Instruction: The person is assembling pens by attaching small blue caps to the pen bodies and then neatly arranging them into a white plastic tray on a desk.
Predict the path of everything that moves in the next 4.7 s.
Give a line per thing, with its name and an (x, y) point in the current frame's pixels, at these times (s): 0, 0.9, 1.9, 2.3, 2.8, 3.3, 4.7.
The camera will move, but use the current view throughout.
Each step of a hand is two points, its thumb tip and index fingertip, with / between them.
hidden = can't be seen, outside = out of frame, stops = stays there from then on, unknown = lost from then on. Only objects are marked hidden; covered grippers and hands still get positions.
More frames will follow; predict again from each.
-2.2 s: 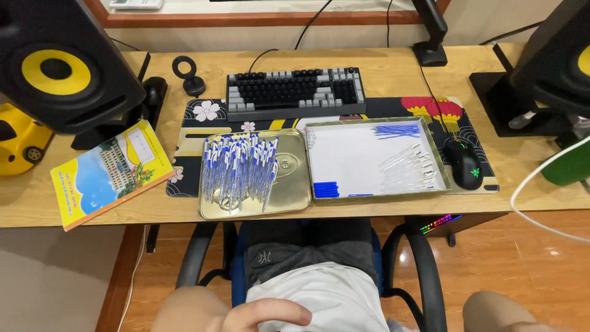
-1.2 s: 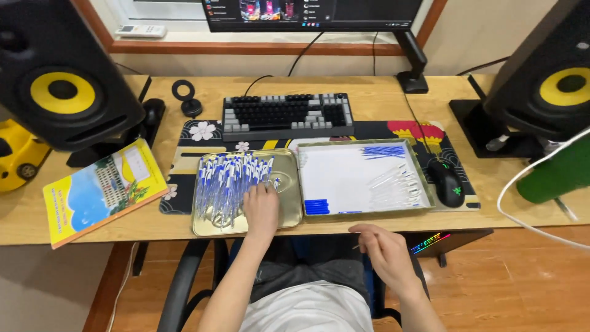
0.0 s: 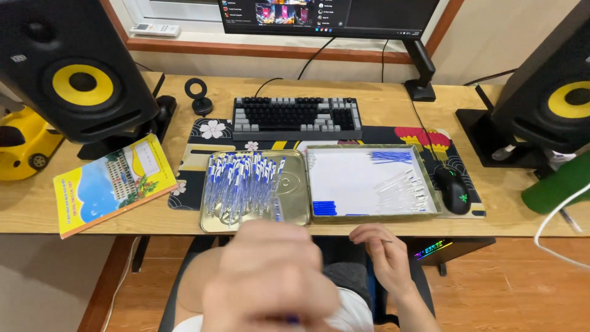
clear pen with white clip: hidden (333, 214) (336, 205) (341, 195) (365, 195) (368, 191) (362, 166)
small blue pen plunger: hidden hidden (313, 190) (318, 181) (326, 192) (322, 200) hidden
left hand: (319, 298)/(315, 304) (307, 203)/(311, 196) (320, 192)/(321, 184) (322, 181)/(324, 178) (328, 194)/(325, 190) (325, 203)/(320, 201) (342, 203)/(344, 196)
right hand: (374, 235)/(355, 243) (355, 233)/(348, 225) (354, 190)/(344, 190) (348, 191)/(346, 193) (371, 189)/(368, 193) (374, 187)/(369, 191) (354, 167)/(345, 165)

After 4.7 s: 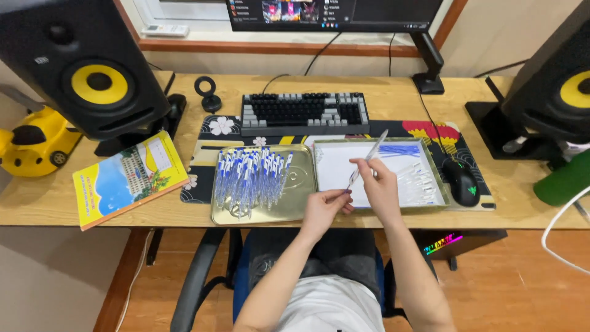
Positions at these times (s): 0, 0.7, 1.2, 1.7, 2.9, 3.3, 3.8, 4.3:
clear pen with white clip: (368, 159) (387, 164) (335, 143) (413, 163) hidden hidden hidden hidden
clear pen with white clip: hidden hidden hidden hidden hidden hidden (282, 162) (306, 168)
thin blue ink refill: (349, 186) (342, 180) (308, 185) (315, 175) (403, 160) stops
left hand: (348, 196)/(351, 190) (334, 200)/(336, 195) (308, 200)/(310, 195) (316, 195)/(320, 192) (400, 181)/(406, 178) (382, 172)/(387, 168) (288, 167)/(280, 163) (313, 173)/(306, 159)
right hand: (360, 160)/(352, 159) (352, 158)/(352, 158) (327, 154)/(333, 153) (411, 160)/(409, 161) (447, 196)/(434, 187) (430, 182)/(420, 177) (386, 193)/(374, 186) (381, 193)/(369, 198)

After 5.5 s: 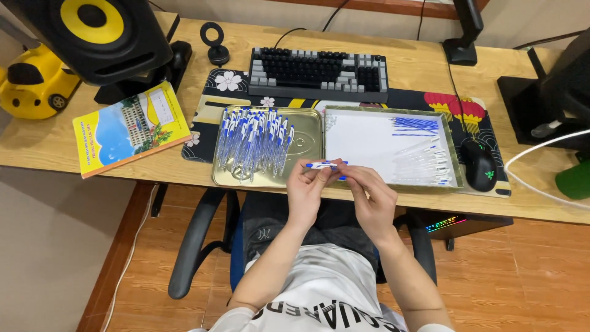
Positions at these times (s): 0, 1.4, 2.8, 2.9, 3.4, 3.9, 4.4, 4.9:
clear pen with white clip: (330, 166) (304, 171) (436, 79) (394, 86) (305, 105) (346, 104) (319, 140) (425, 133)
thin blue ink refill: hidden hidden (353, 156) (344, 150) (296, 152) (298, 152) (307, 135) (409, 127)
small blue pen plunger: (309, 166) (339, 162) hidden hidden hidden hidden hidden hidden
left hand: (330, 166)/(325, 162) (311, 163)/(317, 160) (346, 180)/(344, 176) (340, 176)/(338, 173) (304, 174)/(309, 176) (303, 173)/(309, 175) (316, 166)/(322, 170) (313, 165)/(319, 158)
right hand: (347, 174)/(341, 169) (339, 169)/(337, 163) (413, 95)/(414, 90) (381, 112)/(379, 105) (306, 126)/(311, 132) (346, 121)/(351, 126) (318, 154)/(316, 153) (417, 130)/(423, 128)

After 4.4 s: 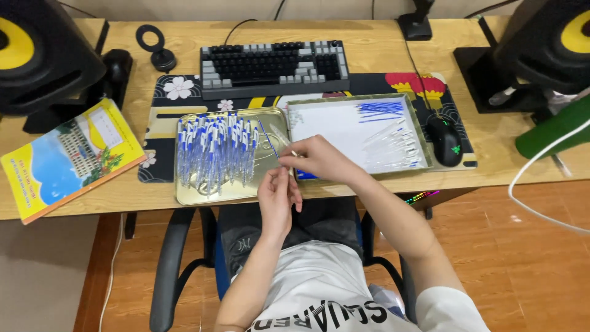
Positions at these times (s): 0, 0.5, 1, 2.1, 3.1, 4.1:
clear pen with white clip: (283, 144) (390, 117) (400, 149) hidden hidden hidden
clear pen with white clip: hidden hidden (247, 153) (258, 146) (303, 170) (302, 180)
thin blue ink refill: (269, 141) (374, 113) (382, 117) hidden hidden hidden
small blue pen plunger: hidden hidden hidden hidden (280, 155) (301, 165)
left hand: (284, 171)/(291, 174) (280, 171)/(286, 162) (255, 148)/(251, 142) (263, 144)/(260, 136) (284, 159)/(296, 146) (293, 163)/(317, 166)
right hand: (284, 159)/(282, 158) (383, 114)/(388, 112) (408, 155)/(401, 148) (334, 147)/(324, 148) (320, 181)/(312, 175) (343, 164)/(324, 161)

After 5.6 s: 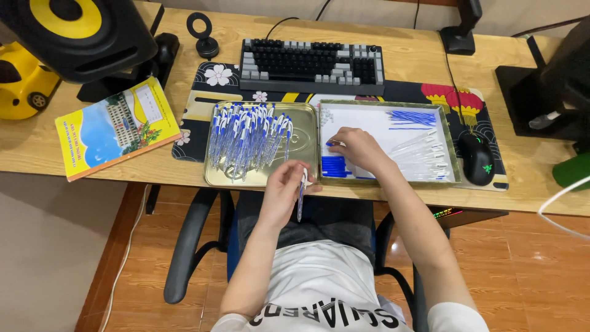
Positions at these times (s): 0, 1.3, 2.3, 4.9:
clear pen with white clip: (301, 194) (413, 74) (342, 103) hidden
thin blue ink refill: hidden (343, 151) (311, 151) (405, 121)
left hand: (302, 164)/(310, 165) (341, 176)/(342, 167) (314, 172)/(316, 165) (229, 145)/(274, 148)
right hand: (330, 148)/(330, 143) (399, 92)/(399, 84) (330, 116)/(330, 121) unknown

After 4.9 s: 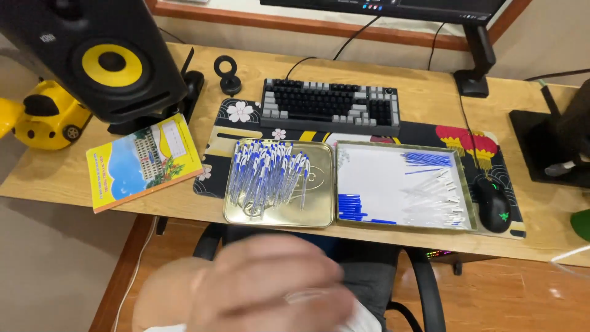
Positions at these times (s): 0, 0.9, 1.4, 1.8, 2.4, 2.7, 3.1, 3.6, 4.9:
clear pen with white clip: hidden hidden (296, 183) (298, 175) (350, 251) (334, 236) (352, 230) (341, 231) (355, 244)

